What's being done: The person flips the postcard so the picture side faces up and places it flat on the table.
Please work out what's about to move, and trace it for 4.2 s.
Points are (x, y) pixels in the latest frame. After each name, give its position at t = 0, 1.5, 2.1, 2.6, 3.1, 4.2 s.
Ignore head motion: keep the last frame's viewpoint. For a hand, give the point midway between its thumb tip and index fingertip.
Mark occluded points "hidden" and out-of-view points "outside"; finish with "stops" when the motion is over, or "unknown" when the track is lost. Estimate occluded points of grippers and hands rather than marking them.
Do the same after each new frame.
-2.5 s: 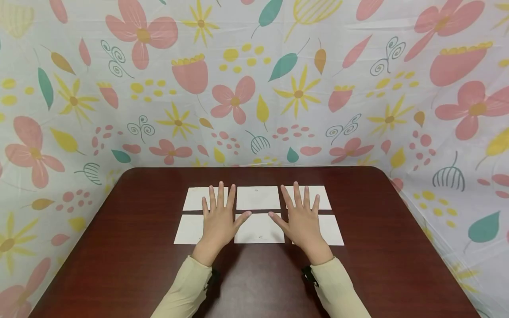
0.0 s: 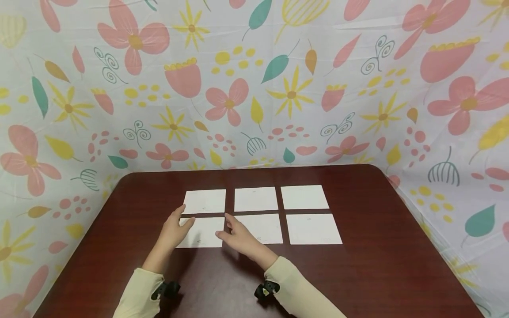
red postcard with white back: (200, 232) (199, 232) (199, 233) (197, 230) (198, 226) (195, 217)
left hand: (196, 212) (191, 220) (187, 219) (186, 221) (183, 220) (171, 210)

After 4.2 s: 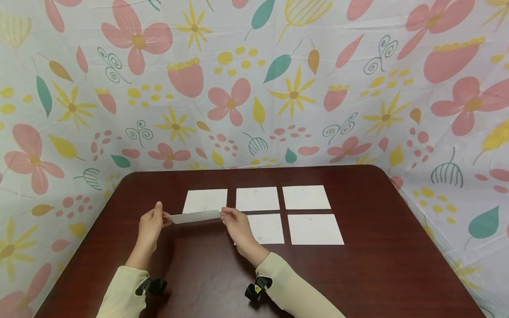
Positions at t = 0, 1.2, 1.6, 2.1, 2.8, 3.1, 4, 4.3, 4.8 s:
red postcard with white back: (196, 216) (200, 223) (202, 226) (201, 228) stops
left hand: (172, 210) (187, 219) (190, 219) (189, 223) (189, 224) (190, 224) (191, 209) (191, 200) (192, 199)
right hand: (231, 212) (231, 218) (232, 221) (232, 222) (230, 229) (230, 233) (229, 207) (230, 199) (227, 201)

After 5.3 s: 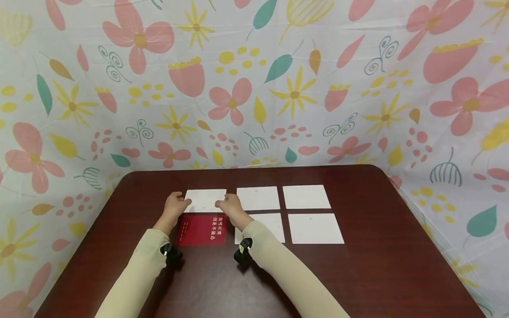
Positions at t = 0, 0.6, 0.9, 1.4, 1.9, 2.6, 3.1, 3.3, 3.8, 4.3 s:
cream postcard with large red characters: (205, 201) (204, 200) (204, 199) (204, 196) (204, 194) (203, 190) (204, 198) stops
right hand: (229, 200) (231, 199) (232, 197) (232, 195) (234, 191) (236, 187) (235, 190) (235, 191) (235, 192) (236, 197)

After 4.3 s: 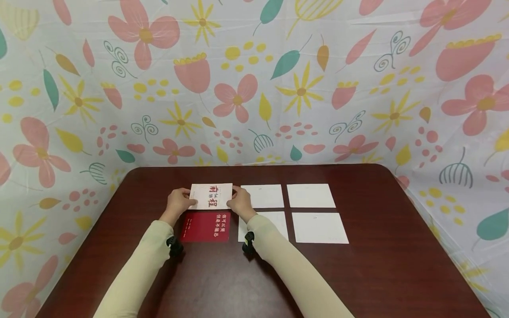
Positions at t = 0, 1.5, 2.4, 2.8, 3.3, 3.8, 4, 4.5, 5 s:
teal postcard with white back: (263, 226) (263, 226) (263, 226) (262, 226) (263, 226) (263, 222) (262, 219) (260, 210) (259, 204)
left hand: (201, 197) (217, 193) (245, 214) (249, 221) (247, 221) (246, 221) (246, 219) (243, 211) (240, 205)
right hand: (240, 195) (244, 190) (283, 203) (290, 216) (292, 218) (295, 216) (294, 214) (293, 206) (295, 202)

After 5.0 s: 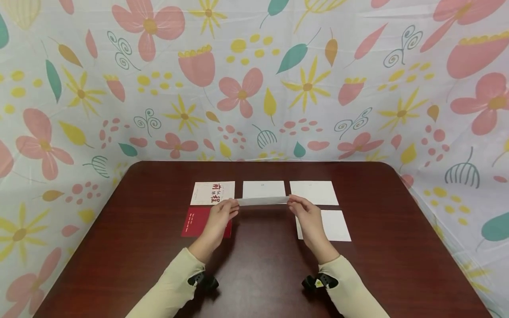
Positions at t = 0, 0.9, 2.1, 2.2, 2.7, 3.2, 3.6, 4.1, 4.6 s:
teal postcard with white back: (262, 201) (264, 210) (261, 221) stops
left hand: (243, 201) (247, 209) (249, 220) (249, 221) (249, 219) (257, 202) (256, 195) stops
right hand: (299, 199) (297, 207) (292, 218) (292, 218) (291, 217) (283, 198) (284, 193) stops

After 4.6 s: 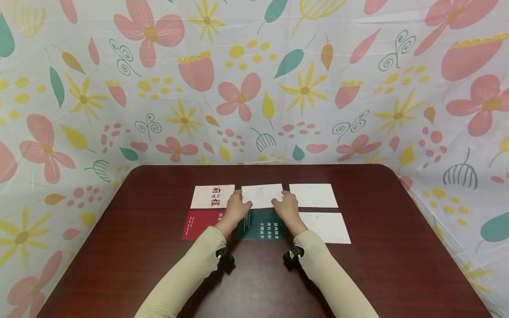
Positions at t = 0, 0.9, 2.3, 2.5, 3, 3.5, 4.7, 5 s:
white postcard with gray-green characters: (262, 196) (261, 191) (262, 184) (262, 184) (262, 191) (262, 194) stops
left hand: (254, 196) (249, 191) (246, 184) (244, 182) (249, 191) (250, 193) (251, 198) (252, 199)
right hand: (287, 195) (290, 191) (294, 182) (296, 181) (293, 188) (292, 193) (288, 195) (288, 196)

